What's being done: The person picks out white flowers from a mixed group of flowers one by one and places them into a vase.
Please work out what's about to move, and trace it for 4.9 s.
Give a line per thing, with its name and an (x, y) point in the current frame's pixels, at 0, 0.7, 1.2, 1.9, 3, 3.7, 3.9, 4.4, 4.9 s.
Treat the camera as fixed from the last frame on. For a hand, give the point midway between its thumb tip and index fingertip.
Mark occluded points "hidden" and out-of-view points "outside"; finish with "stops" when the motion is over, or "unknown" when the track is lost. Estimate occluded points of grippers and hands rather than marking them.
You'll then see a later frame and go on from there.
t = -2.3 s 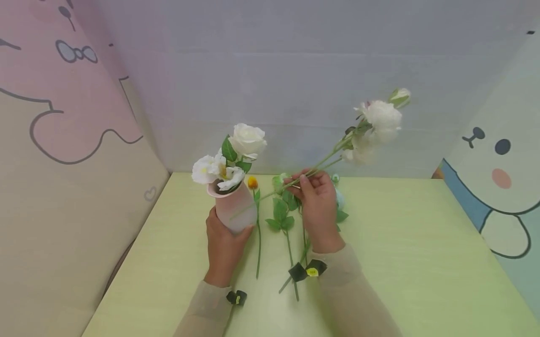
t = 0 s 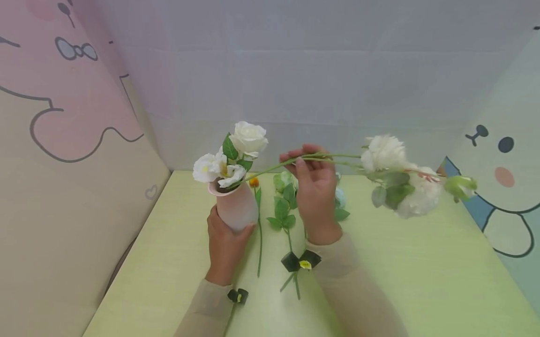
white peony spray with bud: (397, 174) (362, 174) (353, 174) (339, 168) (312, 147) (298, 149) (300, 157) (299, 154) (287, 150)
right hand: (298, 153) (277, 158) (271, 160) (260, 162) (247, 168) (244, 173) (248, 174) (266, 169) (260, 170)

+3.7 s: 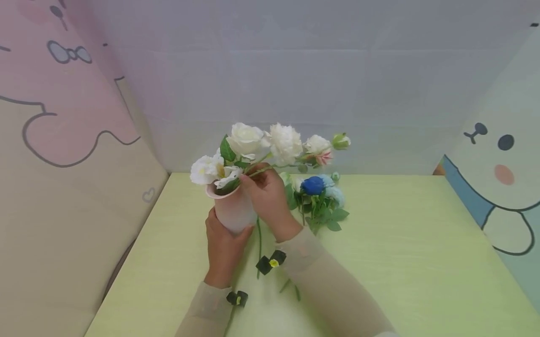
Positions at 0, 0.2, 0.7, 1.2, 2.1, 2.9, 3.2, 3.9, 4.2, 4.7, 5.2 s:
white peony spray with bud: (295, 150) (297, 158) (296, 155) (284, 151) (255, 153) (251, 160) (254, 159) (250, 176) stops
right hand: (242, 175) (245, 176) (263, 171) (257, 172) (240, 174) (246, 174) (248, 172) (279, 187) (298, 191) (306, 199) (299, 207)

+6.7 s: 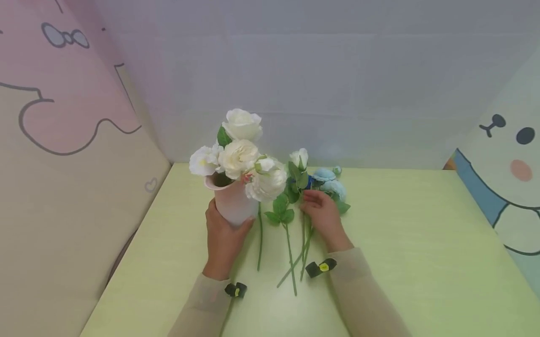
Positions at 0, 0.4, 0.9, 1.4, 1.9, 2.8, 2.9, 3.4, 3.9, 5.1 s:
single white rose with dark leaves: (300, 172) (304, 163) (310, 159) (313, 160) (317, 163) (354, 154) (359, 155) (354, 191) (324, 205) (301, 173)
right hand: (301, 199) (303, 194) (305, 193) (303, 195) (304, 197) (315, 180) (314, 180) (296, 194) (268, 202) (254, 177)

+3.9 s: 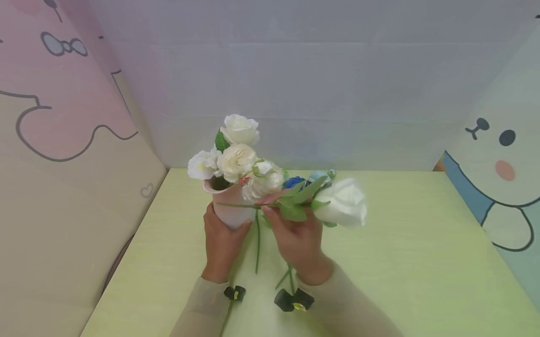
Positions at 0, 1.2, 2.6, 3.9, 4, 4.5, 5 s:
single white rose with dark leaves: (321, 203) (299, 173) (213, 157) (210, 166) (210, 167) (206, 170) (208, 174)
right hand: (267, 203) (253, 179) (220, 179) (216, 182) (215, 181) (215, 182) (217, 187)

